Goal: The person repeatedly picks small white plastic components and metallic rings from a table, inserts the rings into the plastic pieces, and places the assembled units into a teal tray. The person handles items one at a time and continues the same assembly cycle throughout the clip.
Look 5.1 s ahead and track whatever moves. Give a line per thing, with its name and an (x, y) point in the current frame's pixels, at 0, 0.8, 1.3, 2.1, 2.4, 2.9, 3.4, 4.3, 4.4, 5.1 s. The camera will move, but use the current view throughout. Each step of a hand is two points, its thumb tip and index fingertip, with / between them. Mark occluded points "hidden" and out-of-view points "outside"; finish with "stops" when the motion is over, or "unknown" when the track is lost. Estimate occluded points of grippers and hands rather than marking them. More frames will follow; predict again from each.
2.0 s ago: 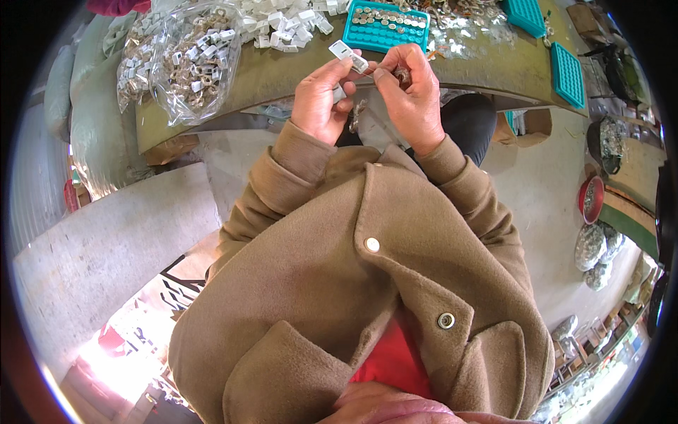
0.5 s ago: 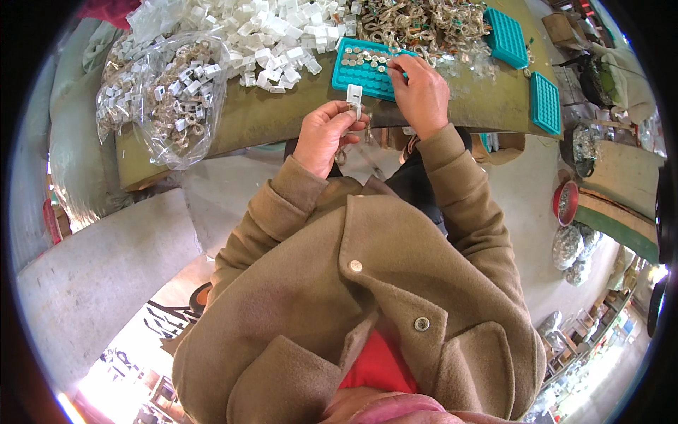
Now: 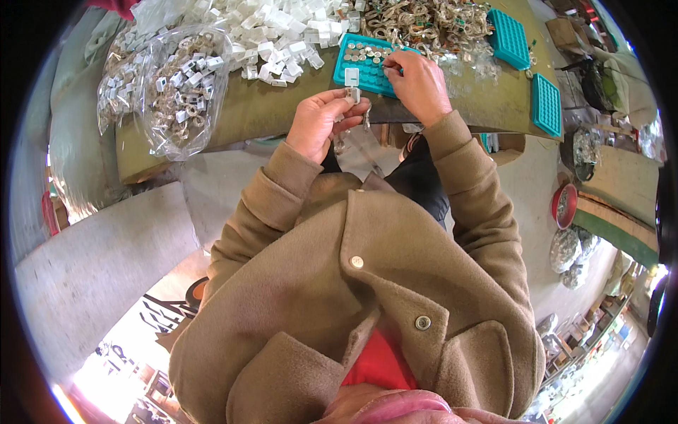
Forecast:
white plastic battery case with LED string: (353, 84) (360, 90) (349, 80) (345, 81) (345, 87) (351, 90) (364, 110) (385, 135) (385, 133) (390, 129)
left hand: (351, 96)/(360, 94) (358, 102)/(361, 93) (340, 88)/(348, 92) (343, 94)/(351, 89) (346, 103)/(350, 91) (344, 106)/(354, 101) (346, 110)/(357, 112) (375, 130)/(385, 132) (377, 131)/(387, 131) (386, 123)/(396, 132)
right hand: (390, 68)/(390, 65) (369, 100)/(369, 96) (384, 62)/(383, 56) (355, 87)/(356, 78) (358, 98)/(352, 93) (355, 89)/(358, 100) (369, 97)/(352, 99) (415, 136)/(421, 117) (428, 130)/(437, 113) (441, 112)/(450, 101)

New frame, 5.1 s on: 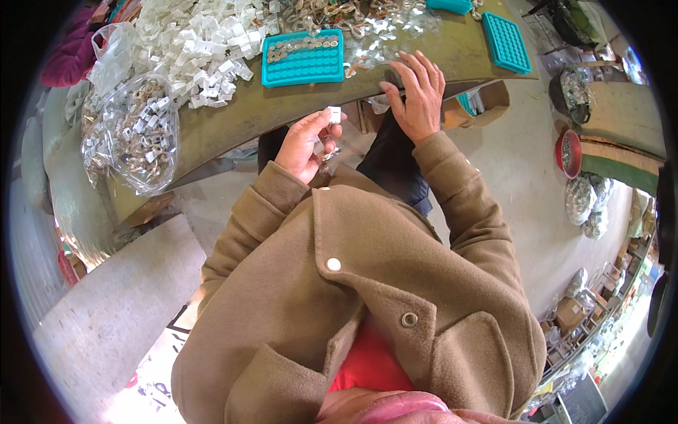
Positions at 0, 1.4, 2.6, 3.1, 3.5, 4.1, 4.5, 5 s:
white plastic battery case with LED string: (334, 114) (334, 118) (312, 108) (309, 107) (299, 109) (290, 113) (156, 105) hidden
left hand: (326, 110)/(342, 116) (326, 116)/(341, 121) (301, 101)/(317, 111) (295, 98)/(311, 109) (292, 104)/(302, 114) (283, 101)/(297, 106) (156, 101)/(151, 96) (259, 79)/(277, 69)
right hand: (384, 82)/(391, 68) (389, 90)/(385, 84) (323, 102)/(315, 100) (320, 105)/(318, 103) (315, 104)/(310, 101) (305, 105)/(302, 101) (326, 23)/(338, 24) (324, 12)/(328, 15)

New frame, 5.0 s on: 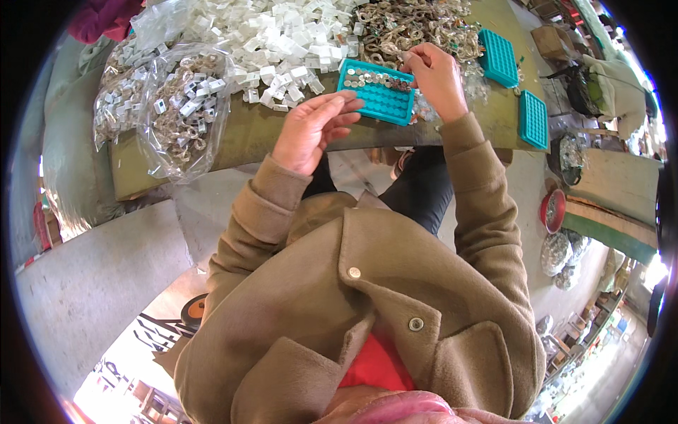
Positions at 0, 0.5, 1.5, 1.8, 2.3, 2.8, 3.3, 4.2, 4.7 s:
coiled LED wire with green circuit board: (407, 59) (343, 95) (354, 144) (347, 157) (347, 174) (355, 164) (354, 143) (325, 153) (354, 175)
white hinged plastic battery case: hidden hidden hidden hidden hidden hidden hidden (295, 104) (338, 111)
left hand: (337, 100)/(352, 95) (328, 80)/(344, 78) (355, 123)/(362, 129) (356, 129)/(364, 136) (356, 142)/(365, 147) (364, 137)/(363, 140) (351, 144)/(351, 138) (287, 110)/(288, 99) (329, 129)/(331, 110)
right hand: (407, 55)/(407, 58) (360, 98)/(357, 96) (377, 120)/(368, 109) (375, 129)/(364, 116) (380, 143)/(373, 124) (371, 128)/(367, 130) (367, 128)/(368, 125) (335, 118)/(333, 120) (354, 132)/(353, 132)

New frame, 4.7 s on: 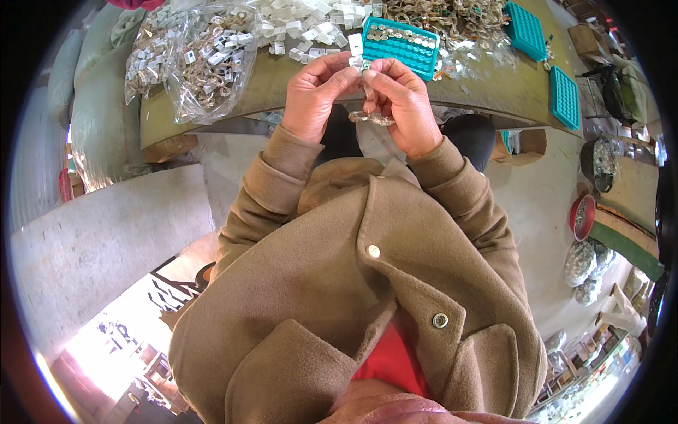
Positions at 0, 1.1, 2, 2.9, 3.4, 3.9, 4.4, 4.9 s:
coiled LED wire with green circuit board: (371, 116) (402, 84) (406, 106) (419, 90) (415, 87) (415, 92) (414, 100) (412, 99)
white hinged plastic battery case: (357, 54) (351, 66) (387, 74) (402, 52) (406, 52) (406, 57) (403, 60) (398, 58)
left hand: (348, 72)/(351, 56) (342, 68)/(352, 68) (385, 83)/(389, 83) (398, 61)/(404, 62) (401, 67)/(405, 63) (403, 68)/(407, 64) (398, 65)/(405, 70) (394, 69)/(402, 69)
right hand: (371, 72)/(371, 74) (382, 84)/(383, 78) (441, 48)/(440, 46) (434, 45)/(436, 41) (413, 62)/(415, 57) (414, 69)/(411, 63) (428, 49)/(426, 42) (424, 52)/(423, 47)

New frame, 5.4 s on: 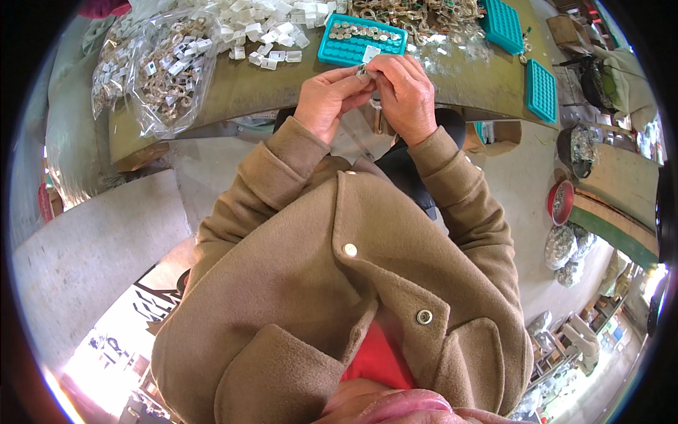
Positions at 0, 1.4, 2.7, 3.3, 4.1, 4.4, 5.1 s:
coiled LED wire with green circuit board: (375, 103) (380, 114) (375, 142) hidden hidden hidden hidden
white hinged plastic battery case: (368, 61) (366, 85) (382, 103) (399, 122) (391, 127) (393, 129) (393, 122)
left hand: (361, 75)/(369, 69) (350, 78)/(365, 81) (378, 101)/(390, 106) (393, 127)/(381, 127) (382, 134)/(376, 134) (388, 133)/(376, 134) (392, 128)/(391, 119)
right hand: (378, 72)/(374, 69) (374, 92)/(361, 72) (423, 104)/(426, 94) (423, 102)/(425, 88) (411, 100)/(415, 96) (412, 100)/(413, 93) (409, 102)/(413, 87)

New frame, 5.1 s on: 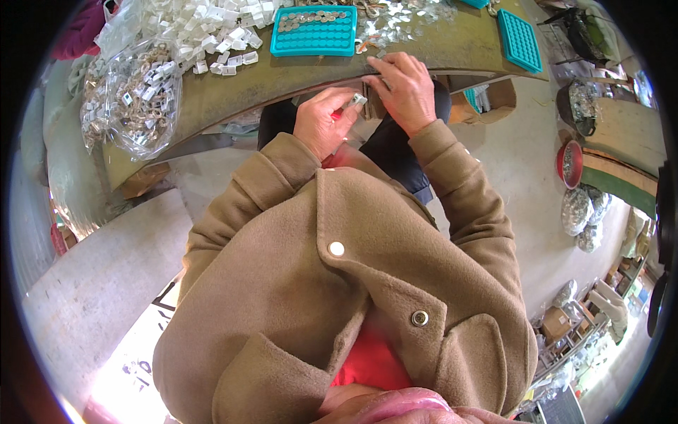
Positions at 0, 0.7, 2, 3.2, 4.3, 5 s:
coiled LED wire with green circuit board: hidden (349, 124) (343, 122) (311, 120) hidden (231, 104)
white hinged plastic battery case: (359, 100) (343, 88) (336, 89) hidden (217, 64) (205, 74)
left hand: (359, 106)/(358, 97) (328, 80)/(346, 90) (328, 81)/(335, 90) (305, 71)/(312, 77) (219, 65)/(208, 64) (198, 60)/(213, 58)
right hand: (373, 76)/(373, 60) (372, 72)/(365, 72) (350, 88)/(346, 83) (393, 59)/(392, 55) (393, 43)/(385, 33) (417, 39)/(416, 37)

